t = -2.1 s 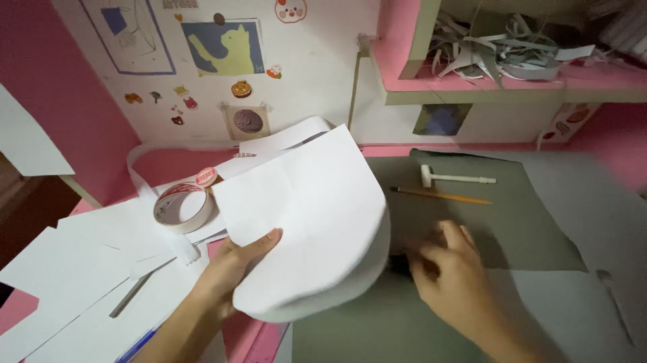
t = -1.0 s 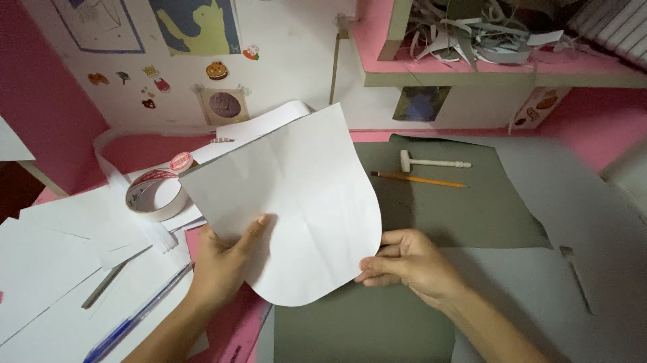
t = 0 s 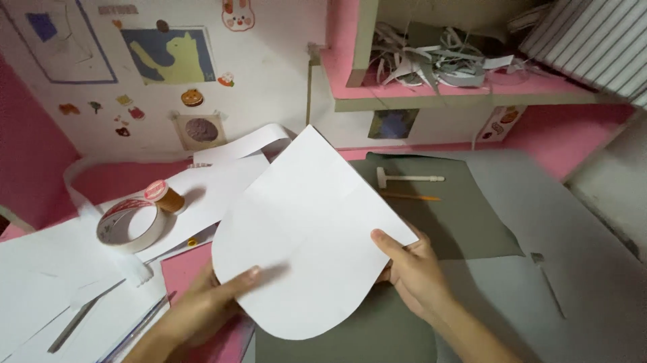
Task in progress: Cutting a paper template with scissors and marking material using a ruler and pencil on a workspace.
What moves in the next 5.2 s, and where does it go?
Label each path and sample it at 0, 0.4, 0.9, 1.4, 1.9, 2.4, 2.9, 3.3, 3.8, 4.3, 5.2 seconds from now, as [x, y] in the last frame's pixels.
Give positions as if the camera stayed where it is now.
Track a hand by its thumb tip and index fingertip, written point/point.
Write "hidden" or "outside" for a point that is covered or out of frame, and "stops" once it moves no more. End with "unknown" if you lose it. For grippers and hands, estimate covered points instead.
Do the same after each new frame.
white rounded paper template with backing sheet: [305, 237] [286, 237] [259, 221] [250, 217] [194, 182] [208, 197] [213, 200] stops
orange-handled scissors: hidden hidden [367, 266] [367, 266] [384, 238] [372, 245] [370, 245] [370, 245] [369, 243] stops
left hand: [257, 271]/[264, 239] [247, 260]/[237, 222] [227, 239]/[216, 209] [216, 236]/[207, 201] [169, 222]/[147, 194] [178, 225]/[155, 185] stops
right hand: [374, 233]/[371, 221] [372, 238]/[366, 218] [382, 264]/[370, 249] [408, 276]/[365, 258] [383, 252]/[365, 231] [387, 267]/[353, 244] [383, 266]/[353, 242] [381, 266]/[353, 242] [378, 262]/[351, 241] [381, 262]/[351, 239] [376, 265]/[351, 234]

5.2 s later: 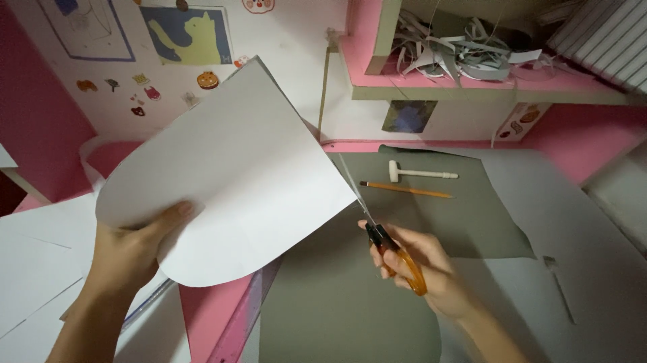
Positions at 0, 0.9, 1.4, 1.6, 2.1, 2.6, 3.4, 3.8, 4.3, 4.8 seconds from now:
white rounded paper template with backing sheet: [227, 179] [218, 175] [228, 180] [227, 180] [228, 179] [250, 196] [257, 202] [271, 212] [266, 212] [281, 228]
orange-handled scissors: [377, 232] [372, 237] [376, 239] [374, 240] [373, 238] [380, 246] [383, 247] [393, 261] [388, 261] [389, 253]
left hand: [192, 206]/[170, 164] [186, 205]/[159, 157] [196, 208]/[177, 163] [196, 208]/[177, 167] [195, 207]/[179, 163] [213, 217]/[197, 175] [218, 221]/[204, 183] [232, 227]/[225, 188] [227, 227]/[220, 189] [235, 235]/[229, 196]
right hand: [387, 257]/[362, 225] [374, 264]/[362, 228] [379, 263]/[357, 231] [375, 265]/[358, 229] [374, 262]/[363, 229] [372, 259]/[358, 219] [371, 258]/[357, 222] [377, 260]/[355, 221] [367, 252]/[353, 220] [377, 253]/[357, 219]

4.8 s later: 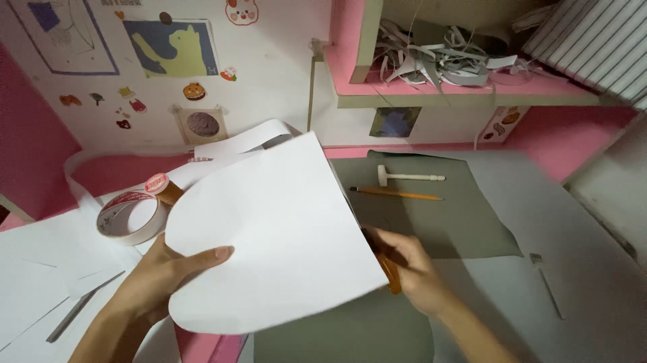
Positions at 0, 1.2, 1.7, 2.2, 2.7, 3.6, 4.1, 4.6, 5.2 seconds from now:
white rounded paper template with backing sheet: [273, 240] [280, 241] [277, 241] [300, 282] [309, 316] [294, 309] [305, 319] [306, 322] [317, 319]
orange-handled scissors: [382, 260] [385, 265] [387, 243] [388, 227] [348, 260] [361, 245] [360, 253] [364, 253] [369, 248]
left hand: [227, 250]/[220, 210] [236, 255]/[237, 222] [233, 253]/[231, 216] [269, 277]/[258, 231] [294, 280]/[305, 245] [290, 244]/[284, 247] [303, 244]/[275, 272] [287, 236]/[304, 263] [295, 261]/[309, 249]
right hand: [369, 260]/[349, 227] [360, 257]/[345, 221] [356, 256]/[349, 222] [373, 243]/[385, 215] [338, 283]/[338, 247] [353, 263]/[349, 239] [347, 280]/[344, 248] [349, 276]/[347, 247] [355, 267]/[354, 239]

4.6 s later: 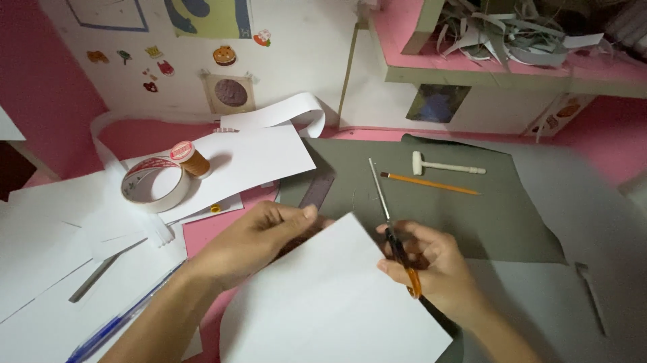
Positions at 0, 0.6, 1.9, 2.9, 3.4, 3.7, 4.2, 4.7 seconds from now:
white rounded paper template with backing sheet: [329, 308] [342, 307] [326, 324] [307, 303] [305, 304] [302, 304] stops
orange-handled scissors: [395, 242] [402, 238] [377, 252] [380, 263] [382, 274] [383, 279] stops
left hand: [319, 217]/[334, 247] [325, 244]/[339, 232] [351, 272]/[340, 279] [306, 205]/[308, 209] [310, 208]/[307, 214] stops
right hand: [378, 265]/[377, 233] [384, 256]/[385, 226] [360, 270]/[363, 248] [391, 292]/[388, 244] [388, 294]/[384, 246] [370, 292]/[358, 265] [373, 292]/[365, 251] [376, 295]/[363, 260]

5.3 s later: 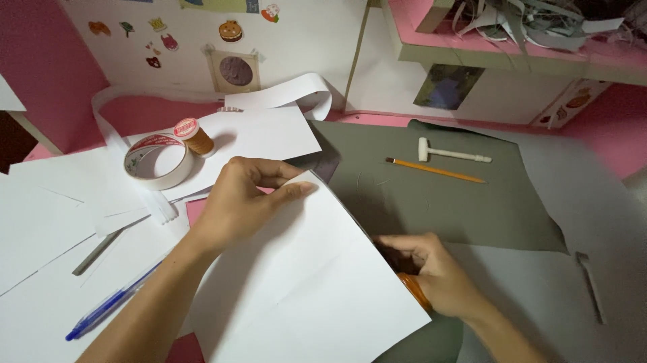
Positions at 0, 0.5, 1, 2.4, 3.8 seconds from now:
white rounded paper template with backing sheet: [302, 280] [315, 286] [316, 287] [320, 295] [309, 301]
orange-handled scissors: [387, 260] [398, 267] [394, 260] [377, 248] [398, 227]
left hand: [314, 186]/[312, 193] [319, 192]/[300, 208] [323, 194]/[312, 208] [333, 205]/[322, 220] [333, 206]/[329, 218]
right hand: [373, 275]/[361, 243] [374, 275]/[354, 251] [371, 271]/[351, 248] [361, 268]/[347, 240] [380, 238]/[371, 223]

